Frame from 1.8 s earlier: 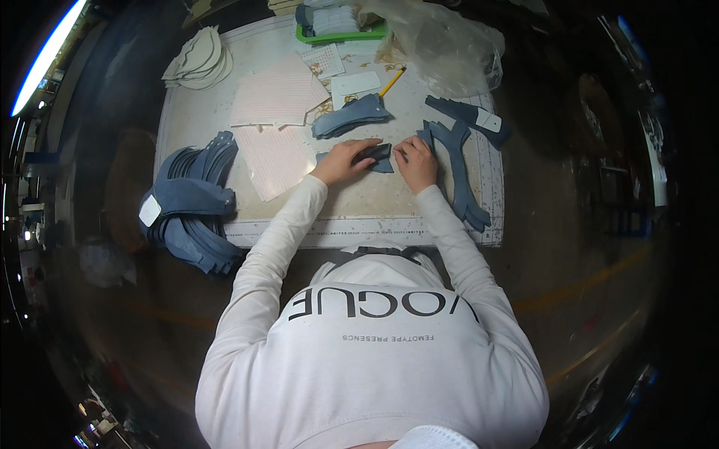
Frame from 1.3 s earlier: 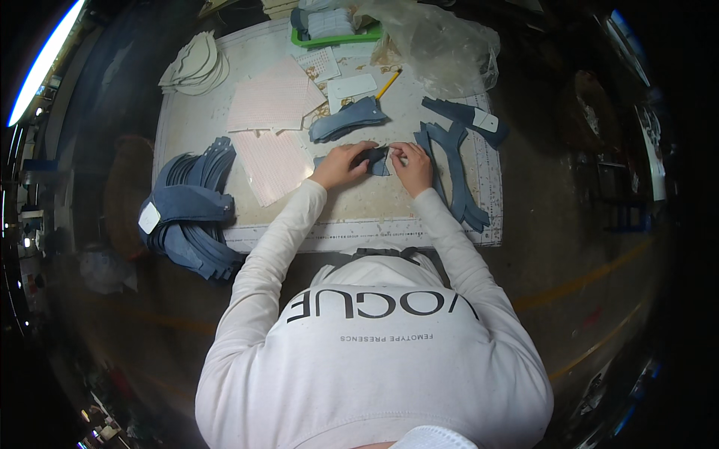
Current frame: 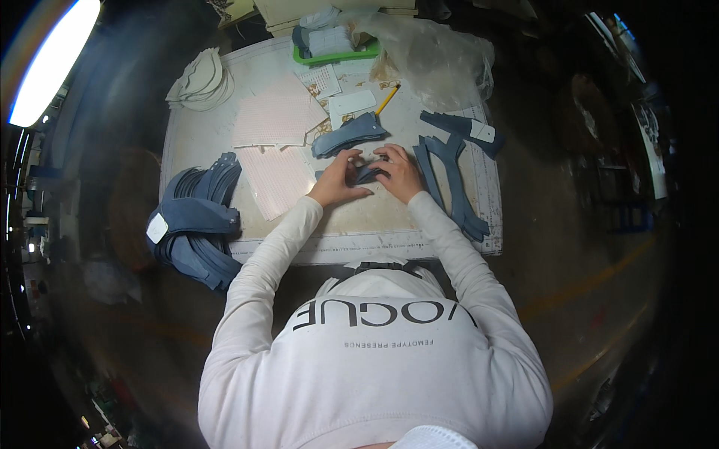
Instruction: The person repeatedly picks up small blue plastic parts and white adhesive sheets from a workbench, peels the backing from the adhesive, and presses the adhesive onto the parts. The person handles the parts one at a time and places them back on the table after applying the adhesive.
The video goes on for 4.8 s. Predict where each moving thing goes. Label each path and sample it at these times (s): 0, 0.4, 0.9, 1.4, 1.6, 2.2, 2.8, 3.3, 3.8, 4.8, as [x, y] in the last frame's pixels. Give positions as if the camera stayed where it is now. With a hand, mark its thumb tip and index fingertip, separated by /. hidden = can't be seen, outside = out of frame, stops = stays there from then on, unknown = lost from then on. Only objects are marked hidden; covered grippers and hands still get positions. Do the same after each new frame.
stack of wide blue curved pieces: [362, 173] [355, 128] [352, 127] [338, 182] [338, 188] [345, 160] [367, 167] [380, 181] [373, 187] [348, 137]
left hand: [367, 184]/[361, 159] [341, 134]/[341, 123] [346, 133]/[343, 116] [338, 189]/[332, 174] [342, 191]/[335, 180] [336, 152]/[345, 146] [361, 155]/[370, 157] [377, 169]/[387, 172] [372, 174]/[379, 178] [391, 153]/[390, 141]
right hand: [378, 173]/[374, 163] [370, 120]/[378, 113] [357, 126]/[369, 112] [352, 115]/[347, 113] [348, 112]/[348, 110] [366, 154]/[368, 144] [415, 161]/[424, 156] [426, 165]/[429, 159] [397, 191]/[384, 167] [423, 170]/[427, 168]

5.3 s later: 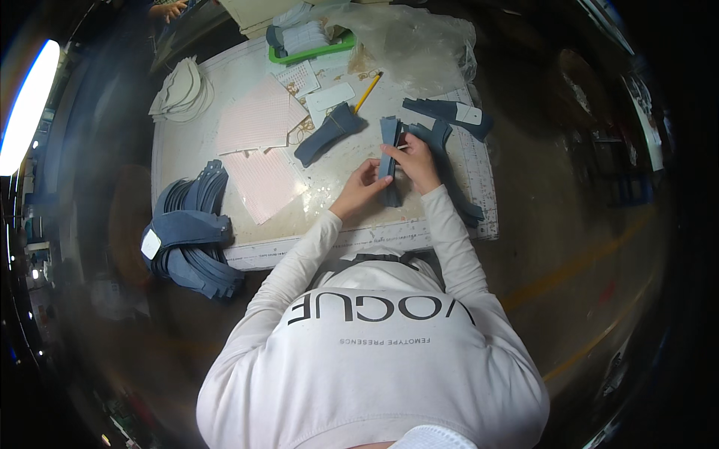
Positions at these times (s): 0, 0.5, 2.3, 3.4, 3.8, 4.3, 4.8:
stack of narrow blue strips: [390, 161] [333, 193] [311, 202] stops
pale pink sticker sheet: [264, 183] [264, 183] [292, 162] [278, 174] stops
left hand: [385, 176]/[385, 164] [331, 211]/[321, 193] [284, 187]/[305, 173] [312, 179]/[312, 173] [310, 183]/[313, 179] stops
right hand: [384, 148]/[387, 146] [346, 178]/[358, 165] [319, 150]/[313, 129] [322, 174]/[321, 169] stops

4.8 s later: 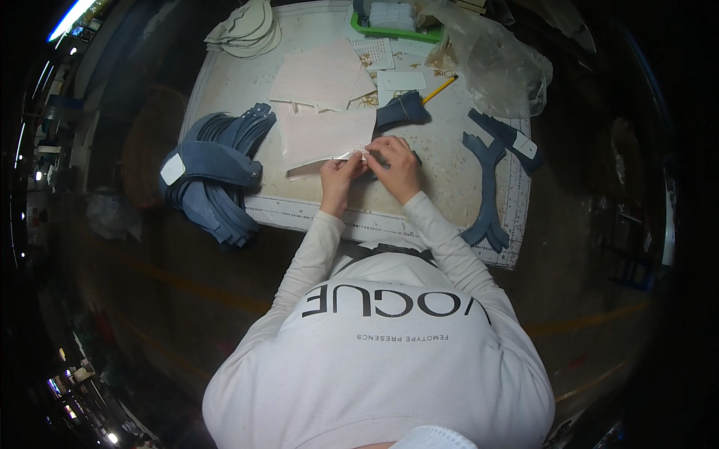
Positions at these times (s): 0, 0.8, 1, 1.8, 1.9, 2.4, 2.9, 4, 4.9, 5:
stack of narrow blue strips: [374, 176] [374, 176] [374, 176] [374, 176] [374, 176] [374, 176] [405, 166] stops
left hand: [356, 153]/[359, 153] [359, 152]/[365, 154] [361, 153]/[366, 155] [359, 152]/[363, 155] [357, 152]/[361, 155] [375, 155]/[375, 159] [408, 168]/[405, 158] [403, 161]/[404, 148] [408, 169]/[402, 159] [408, 169]/[402, 160]
right hand: [370, 156]/[372, 150] [376, 153]/[373, 132] [372, 156]/[366, 130] [367, 155]/[355, 127] [366, 155]/[354, 127] [416, 143]/[418, 135] [417, 162]/[419, 159] [416, 154]/[418, 118] [417, 158]/[416, 132] [419, 155]/[418, 128]

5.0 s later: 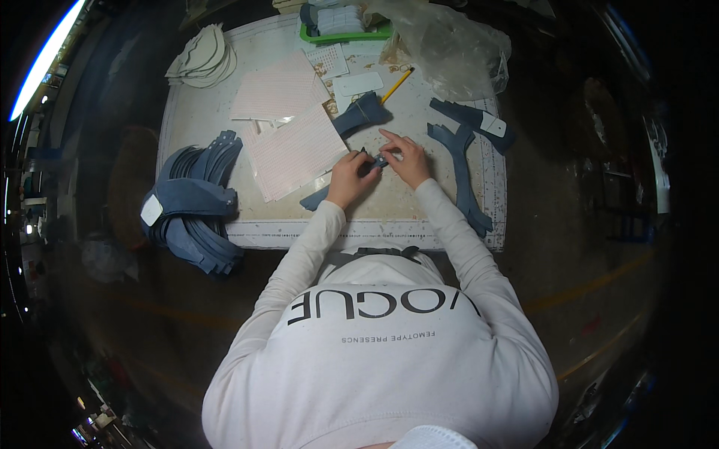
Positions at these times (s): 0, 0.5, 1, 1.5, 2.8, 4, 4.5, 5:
stack of narrow blue strips: [364, 169] [363, 169] [363, 169] [364, 170] [364, 170] [358, 169] [354, 179] [342, 182]
left hand: [378, 170]/[370, 163] [376, 169]/[370, 161] [374, 167]/[369, 160] [374, 170]/[370, 162] [376, 170]/[372, 162] [373, 168]/[370, 152] [352, 196]/[349, 178] [330, 205]/[327, 196]
right hand: [387, 154]/[381, 128] [388, 155]/[383, 122] [387, 159]/[382, 125] [386, 154]/[382, 135] [385, 154]/[364, 127] [382, 151]/[378, 141] [383, 162]/[382, 155] [370, 161]/[372, 149]

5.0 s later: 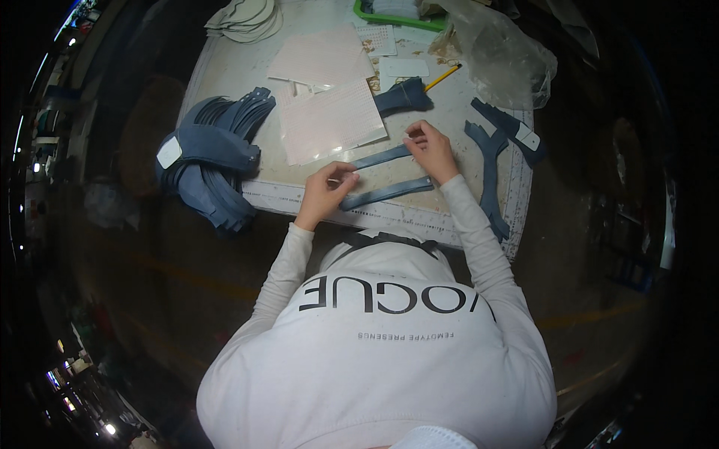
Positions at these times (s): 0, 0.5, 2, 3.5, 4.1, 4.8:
stack of narrow blue strips: [372, 159] [371, 159] [388, 155] [397, 151] [388, 154] [396, 188]
pale pink sticker sheet: [331, 121] [329, 130] [312, 127] stops
left hand: [356, 180]/[354, 171] [348, 143]/[351, 142] [382, 152]/[382, 148] [405, 159]/[406, 150] [387, 159]/[387, 137] [387, 186]/[388, 177]
right hand: [403, 145]/[407, 133] [373, 141]/[371, 126] [414, 141]/[415, 136] [422, 145]/[421, 117] [405, 146]/[403, 138] [416, 190]/[413, 187]

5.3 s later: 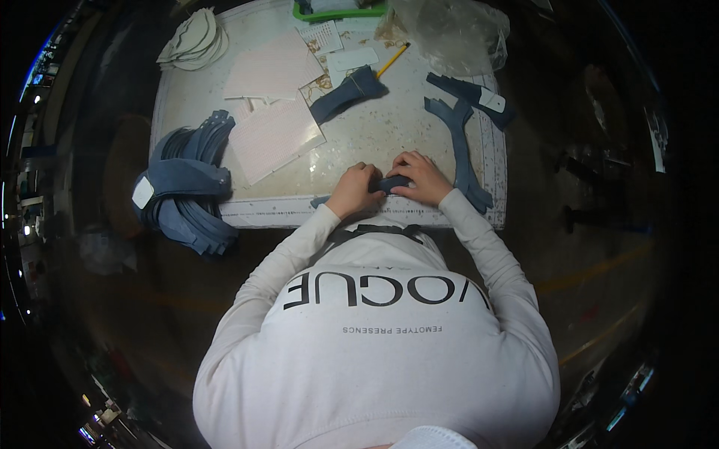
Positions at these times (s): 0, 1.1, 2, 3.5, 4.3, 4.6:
stack of narrow blue strips: [379, 185] [362, 184] [324, 163] [354, 159] [358, 114] [358, 114]
stack of Y-shaped blue pieces: [461, 150] [461, 150] [461, 150] [461, 150] [461, 150] [441, 155]
left hand: [380, 193]/[377, 175] [375, 187]/[373, 174] [308, 154]/[325, 144] [364, 165]/[362, 151] [382, 168]/[387, 162] [430, 160]/[417, 145]
right hand: [396, 192]/[391, 177] [375, 113]/[375, 99] [338, 98]/[332, 89] [366, 162]/[366, 141] [476, 157]/[479, 160] [444, 170]/[438, 172]

